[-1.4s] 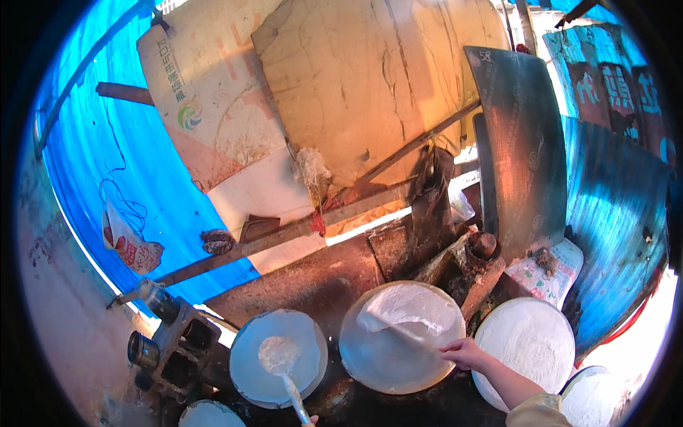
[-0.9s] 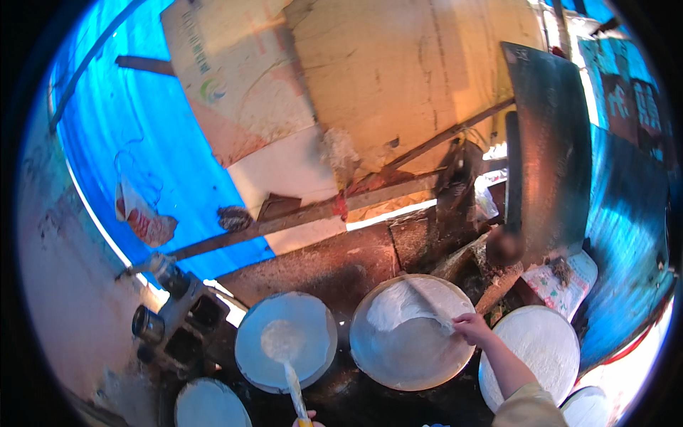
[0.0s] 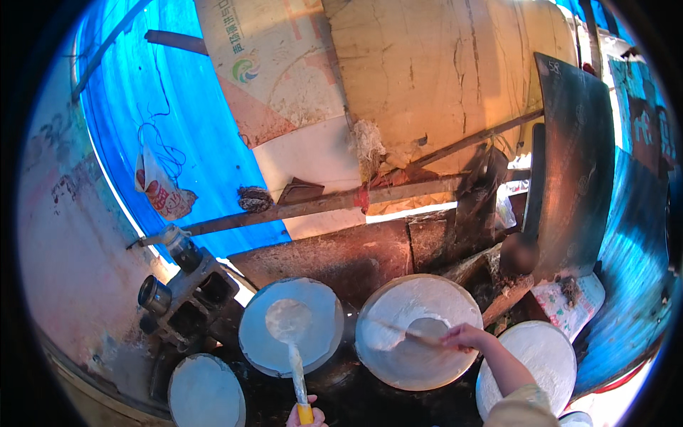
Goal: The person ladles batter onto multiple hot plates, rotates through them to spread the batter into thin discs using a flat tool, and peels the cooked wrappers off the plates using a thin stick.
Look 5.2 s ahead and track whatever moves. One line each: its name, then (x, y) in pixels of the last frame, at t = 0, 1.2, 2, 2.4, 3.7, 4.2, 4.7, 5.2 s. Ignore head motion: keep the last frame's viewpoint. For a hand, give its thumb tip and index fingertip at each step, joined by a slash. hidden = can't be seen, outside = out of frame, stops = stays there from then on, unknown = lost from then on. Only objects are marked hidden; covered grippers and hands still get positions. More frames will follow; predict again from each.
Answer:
metal ladle with yellow handle: (296, 360) (269, 417) outside (288, 426) (314, 418) (377, 380) (392, 372) (368, 381)
long flat wooden spreading stick: (414, 336) (382, 368) (438, 399) (449, 394) (458, 366) (438, 376) (403, 370) (399, 382)
left hand: (312, 423)/(310, 399) outside outside outside outside outside/(366, 417) (421, 405)/(416, 395) (369, 403)/(374, 402)
right hand: (446, 343)/(444, 341) (387, 390)/(385, 378) (436, 414)/(433, 420) (449, 424)/(450, 414) (456, 375)/(456, 375) (448, 391)/(446, 390) (413, 403)/(406, 397) (408, 397)/(404, 401)

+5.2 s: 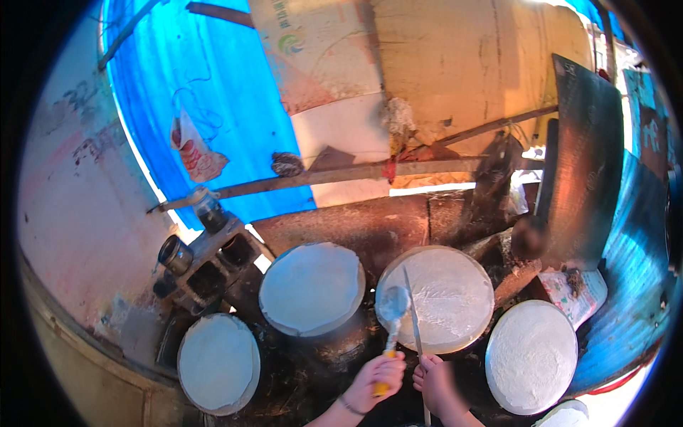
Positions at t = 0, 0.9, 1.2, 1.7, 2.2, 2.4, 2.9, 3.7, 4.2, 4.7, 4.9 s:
metal ladle with yellow handle: (393, 333) (299, 371) (261, 389) (251, 381) (235, 375) (225, 382) (226, 377) (378, 385) outside (531, 410) outside
long flat wooden spreading stick: (418, 342) (486, 325) (407, 364) (411, 346) (373, 292) (356, 285) (363, 268) outside hidden hidden outside
thin round wrapper: (311, 287) (311, 287) (311, 287) (311, 287) (311, 287) (306, 288) (302, 295) outside hidden hidden hidden
left hand: (391, 356)/(397, 355) (299, 413)/(309, 406) outside/(278, 421) (264, 421)/(268, 412) (259, 414)/(261, 405) (251, 419)/(252, 412) (248, 416)/(249, 408) (354, 423)/(366, 424) outside outside outside
right hand: (425, 358)/(421, 362) (481, 331)/(483, 329) (411, 383)/(416, 373) (414, 365)/(418, 357) (357, 300)/(362, 305) (347, 301)/(350, 303) (343, 303)/(348, 307) outside unknown

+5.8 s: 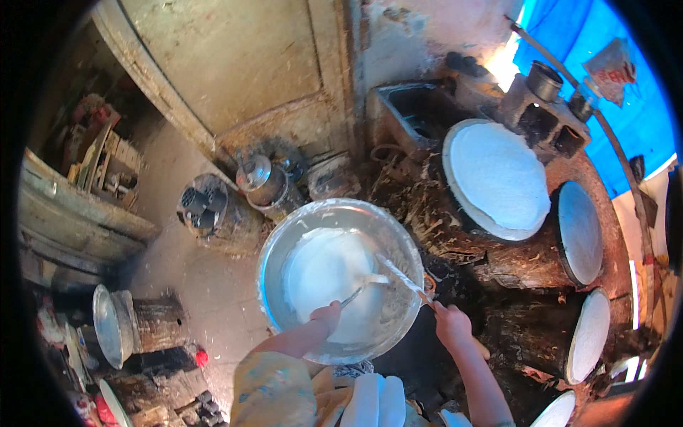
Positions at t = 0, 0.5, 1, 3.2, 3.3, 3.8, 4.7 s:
metal ladle with yellow handle: (354, 295) (365, 328) (373, 332) (595, 251) (593, 245) (582, 203) (593, 210)
long flat wooden spreading stick: (425, 298) (409, 331) (418, 332) (573, 288) (575, 283) (576, 272) (579, 245)
left hand: (338, 315)/(332, 313) (379, 353)/(377, 357) (378, 370)/(381, 364) (583, 267)/(585, 256) (577, 255)/(582, 247) (571, 220)/(573, 210) (583, 237)/(579, 245)
right hand: (440, 318)/(441, 309) (422, 337)/(423, 336) (447, 354)/(443, 346) (564, 298)/(564, 296) (567, 294)/(567, 292) (574, 271)/(572, 270) (579, 263)/(578, 261)

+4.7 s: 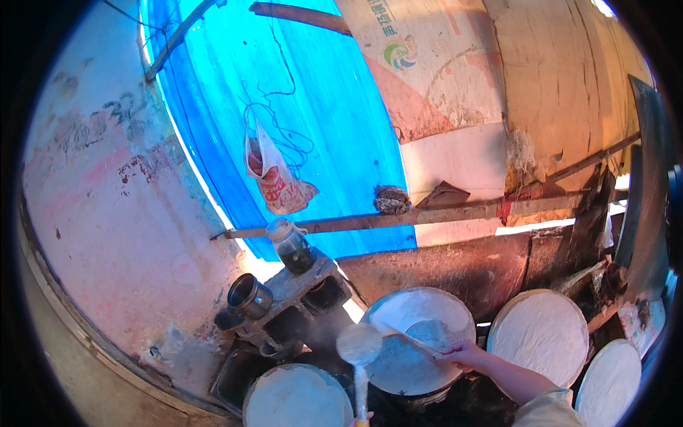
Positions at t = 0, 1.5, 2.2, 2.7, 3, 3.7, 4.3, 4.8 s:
metal ladle with yellow handle: (361, 379) (315, 392) (321, 397) (307, 412) outside outside outside outside
long flat wooden spreading stick: (427, 349) (421, 350) (449, 316) (442, 338) (398, 371) (414, 401) (464, 386) (459, 371)
left hand: (366, 422)/outside outside outside outside outside outside outside outside
right hand: (444, 359)/(443, 356) (454, 352)/(453, 350) (466, 324)/(465, 322) (463, 350)/(461, 348) (410, 388)/(406, 380) (420, 417)/(419, 416) (475, 411)/(474, 403) (456, 376)/(455, 371)

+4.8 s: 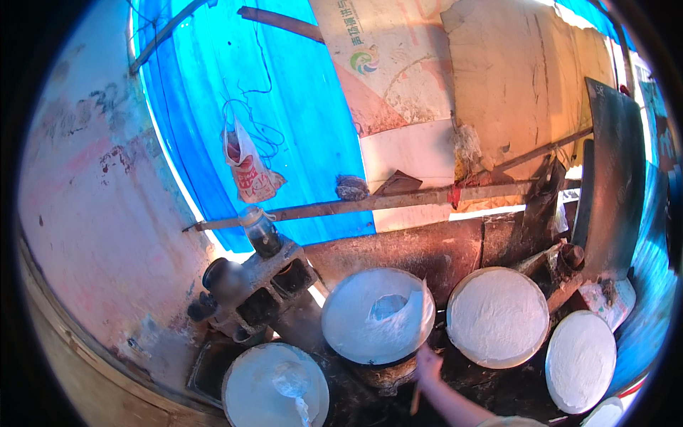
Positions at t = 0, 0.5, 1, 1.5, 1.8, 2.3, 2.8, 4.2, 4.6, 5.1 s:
metal ladle with yellow handle: (300, 404) (319, 394) (318, 388) (366, 326) (375, 357) (335, 353) (343, 349) hidden hidden hidden
long flat wooden spreading stick: (422, 344) (404, 346) (409, 333) (422, 354) (396, 360) (378, 338) (405, 325) (410, 387) (353, 383) (310, 371)
left hand: outside outside outside/(334, 423) (389, 362)/(380, 356) (410, 373)/(405, 373) (357, 379)/(357, 379) (352, 383)/(355, 377) outside outside outside
right hand: (419, 347)/(419, 344) (407, 350)/(406, 348) (421, 343)/(422, 346) (437, 374)/(437, 375) (404, 363)/(405, 367) (397, 357)/(392, 358) (423, 339)/(415, 331) (415, 401)/(415, 395) (349, 402)/(353, 403) (314, 393)/(318, 394)

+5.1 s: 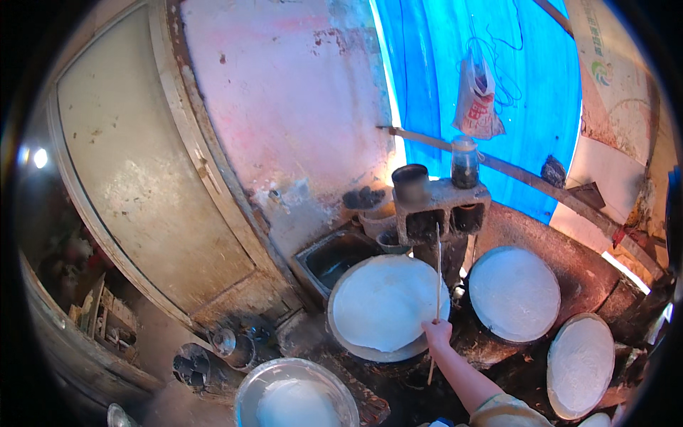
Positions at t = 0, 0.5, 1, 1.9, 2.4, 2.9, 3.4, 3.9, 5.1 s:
metal ladle with yellow handle: hidden hidden hidden hidden hidden (321, 415) outside outside (280, 406)
long flat wooden spreading stick: (439, 302) (466, 312) outside hidden hidden outside outside outside outside
thin round wrapper: (387, 303) (389, 322) outside hidden hidden hidden hidden hidden hidden
right hand: (426, 324)/(428, 326) (425, 344)/(426, 348) outside unknown

